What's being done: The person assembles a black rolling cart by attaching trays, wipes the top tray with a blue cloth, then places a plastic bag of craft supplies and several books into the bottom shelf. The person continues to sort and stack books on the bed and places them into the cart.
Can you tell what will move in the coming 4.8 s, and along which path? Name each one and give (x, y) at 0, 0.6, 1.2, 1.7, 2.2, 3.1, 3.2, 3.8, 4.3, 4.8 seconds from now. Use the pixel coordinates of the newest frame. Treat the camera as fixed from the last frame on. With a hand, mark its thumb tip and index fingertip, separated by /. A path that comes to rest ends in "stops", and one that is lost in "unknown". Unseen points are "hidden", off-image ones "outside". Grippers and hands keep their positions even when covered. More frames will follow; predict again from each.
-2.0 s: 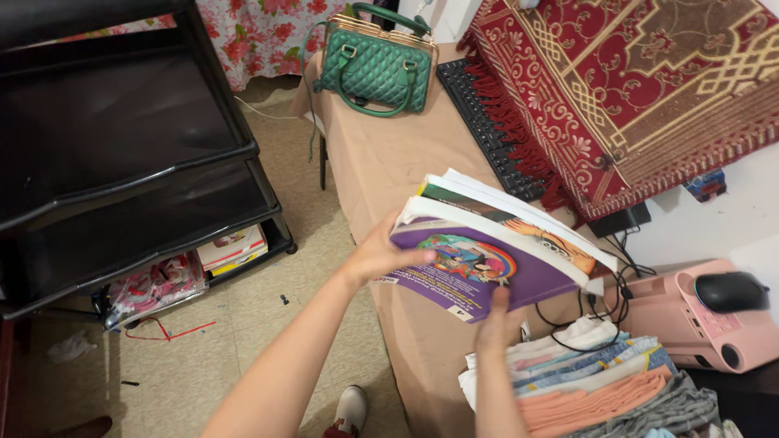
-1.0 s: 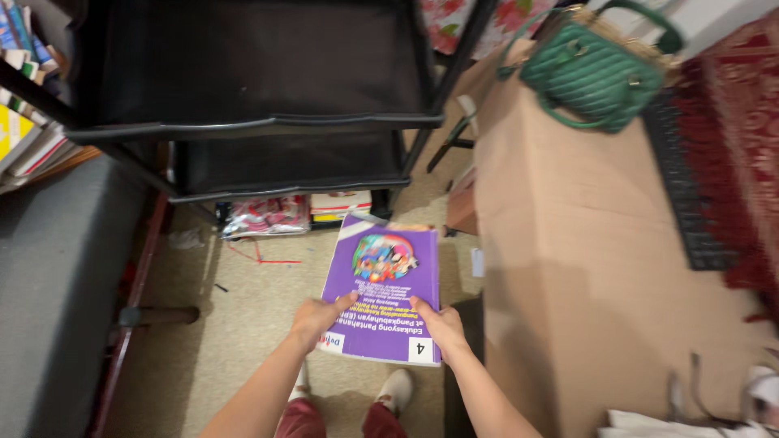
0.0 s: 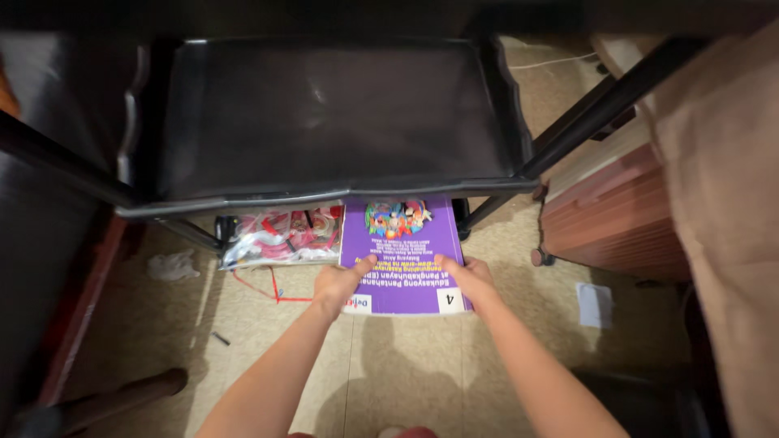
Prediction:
stack of books with purple cover: (402, 249) (389, 256) (402, 217) (397, 210) (399, 209) hidden hidden hidden hidden hidden
left hand: (373, 260)/(361, 283) (366, 249)/(361, 264) (376, 214)/(374, 218) (367, 208)/(361, 206) (372, 237)/(357, 234) outside/(47, 425) outside unknown
right hand: (439, 259)/(440, 267) (445, 276)/(434, 274) (452, 213)/(442, 218) (447, 195)/(444, 198) (442, 209)/(464, 201) (242, 314)/(266, 302) (172, 327)/(206, 310) outside unknown

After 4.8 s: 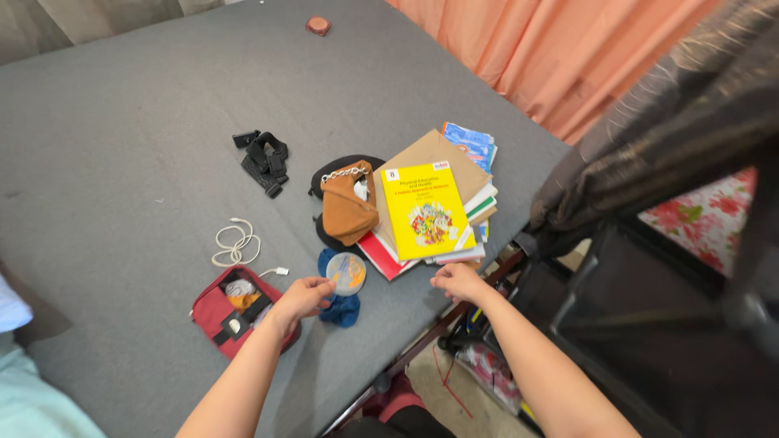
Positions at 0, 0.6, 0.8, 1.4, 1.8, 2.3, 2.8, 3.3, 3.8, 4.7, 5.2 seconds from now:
yellow textbook: (426, 211) (420, 214) (423, 213) (411, 210) (366, 218) (355, 208) (347, 210) (327, 207) stops
small brown handbag: (348, 204) (348, 204) (348, 204) (337, 203) (311, 200) (293, 183) stops
brown envelope and folders stack: (453, 174) (453, 174) (453, 174) (453, 174) (453, 174) (441, 189) (437, 182) (431, 178) (424, 176) (432, 168) (444, 170)
left hand: (333, 283)/(333, 284) (389, 247)/(381, 244) (390, 246)/(378, 229) (367, 233)/(361, 234) (323, 236)/(310, 234) (355, 251)/(336, 225) (380, 264)/(363, 246) (397, 280)/(383, 276) (377, 241)/(360, 247) (410, 226)/(417, 231) (393, 215)/(398, 226)
right hand: (432, 281)/(437, 278) (454, 239)/(465, 228) (450, 243)/(469, 237) (437, 233)/(442, 232) (391, 257)/(390, 255) (438, 232)/(443, 239) (424, 224)/(433, 231) (425, 223)/(442, 229) (423, 222)/(426, 230) (436, 193)/(429, 198) (470, 194)/(464, 195)

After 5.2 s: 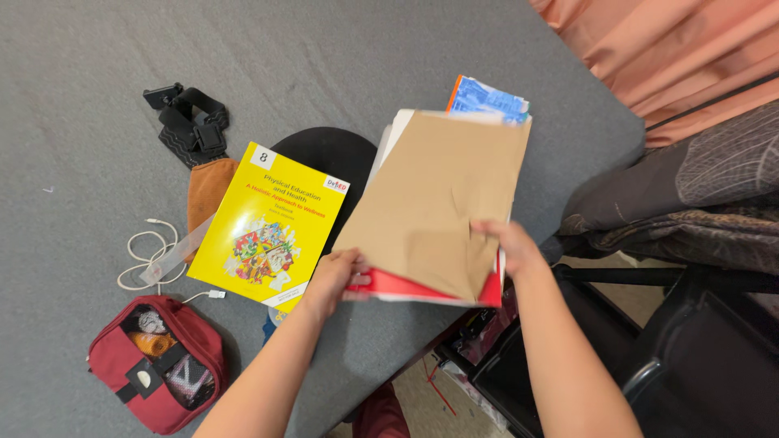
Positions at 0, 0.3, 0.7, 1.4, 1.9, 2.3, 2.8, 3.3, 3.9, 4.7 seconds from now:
brown envelope and folders stack: (438, 204) (452, 258) (458, 247) (486, 63) (513, 215) (515, 253) outside outside outside outside
left hand: (363, 256)/(370, 269) (368, 267)/(351, 266) (391, 268)/(369, 279) (393, 142)/(384, 125) (409, 226)/(396, 198) (398, 239)/(389, 223) (401, 306)/(391, 284) (405, 437)/(408, 427) outside outside
right hand: (475, 228)/(467, 223) (488, 302)/(477, 293) (492, 266)/(477, 268) (520, 130)/(537, 102) (488, 231)/(503, 208) (483, 248)/(489, 231) (501, 328)/(504, 311) outside outside outside

